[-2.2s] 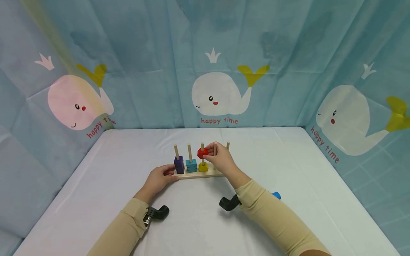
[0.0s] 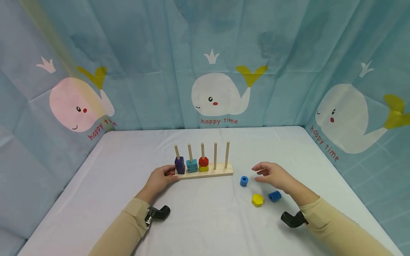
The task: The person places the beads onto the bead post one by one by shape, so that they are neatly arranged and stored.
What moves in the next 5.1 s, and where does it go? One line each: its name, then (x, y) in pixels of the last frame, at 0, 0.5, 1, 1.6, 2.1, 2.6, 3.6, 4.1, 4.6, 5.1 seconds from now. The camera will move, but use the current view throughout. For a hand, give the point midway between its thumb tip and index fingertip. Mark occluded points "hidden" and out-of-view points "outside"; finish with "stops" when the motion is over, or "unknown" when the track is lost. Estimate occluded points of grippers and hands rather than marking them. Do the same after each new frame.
yellow hexagonal bead: (258, 200) (258, 200) (258, 200) (257, 200) (258, 201) (258, 199) (242, 146) (225, 139) (213, 137) (204, 137)
right hand: (250, 176) (266, 192) (268, 197) (253, 200) (253, 204) (252, 203) (235, 149) (218, 141) (208, 139) (199, 139)

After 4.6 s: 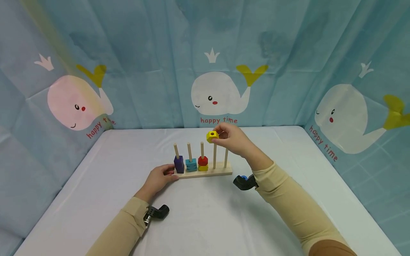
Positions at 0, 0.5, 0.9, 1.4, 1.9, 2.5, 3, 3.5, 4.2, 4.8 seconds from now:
yellow hexagonal bead: (213, 137) (204, 136) (202, 139) (202, 145) (202, 147) (203, 155) stops
right hand: (207, 138) (199, 138) (198, 140) (199, 143) (200, 148) (200, 155) (201, 154) (214, 156) (237, 175) (238, 183)

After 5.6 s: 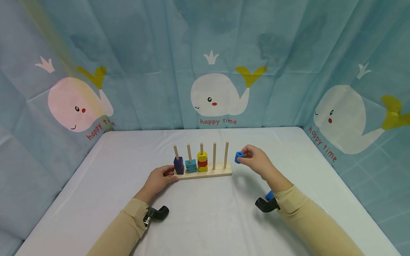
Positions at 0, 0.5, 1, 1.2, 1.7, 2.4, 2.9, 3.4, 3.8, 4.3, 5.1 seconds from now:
blue cylindrical bead: (239, 157) (224, 136) (216, 141) (215, 143) (215, 148) (214, 161) (214, 165) stops
right hand: (235, 158) (221, 137) (212, 141) (211, 144) (211, 149) (211, 163) (211, 165) (212, 165) (219, 159) (243, 162) (264, 192)

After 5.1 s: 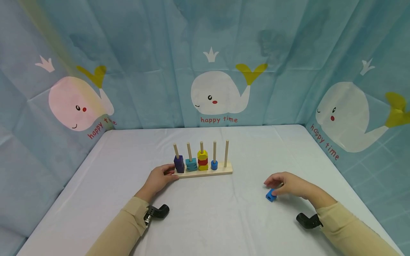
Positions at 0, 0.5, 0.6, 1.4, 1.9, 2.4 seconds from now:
blue cylindrical bead: (272, 195) (271, 194) (271, 193) (255, 160) (239, 136) (221, 135)
right hand: (265, 191) (265, 198) (264, 199) (250, 165) (233, 139) (215, 135)

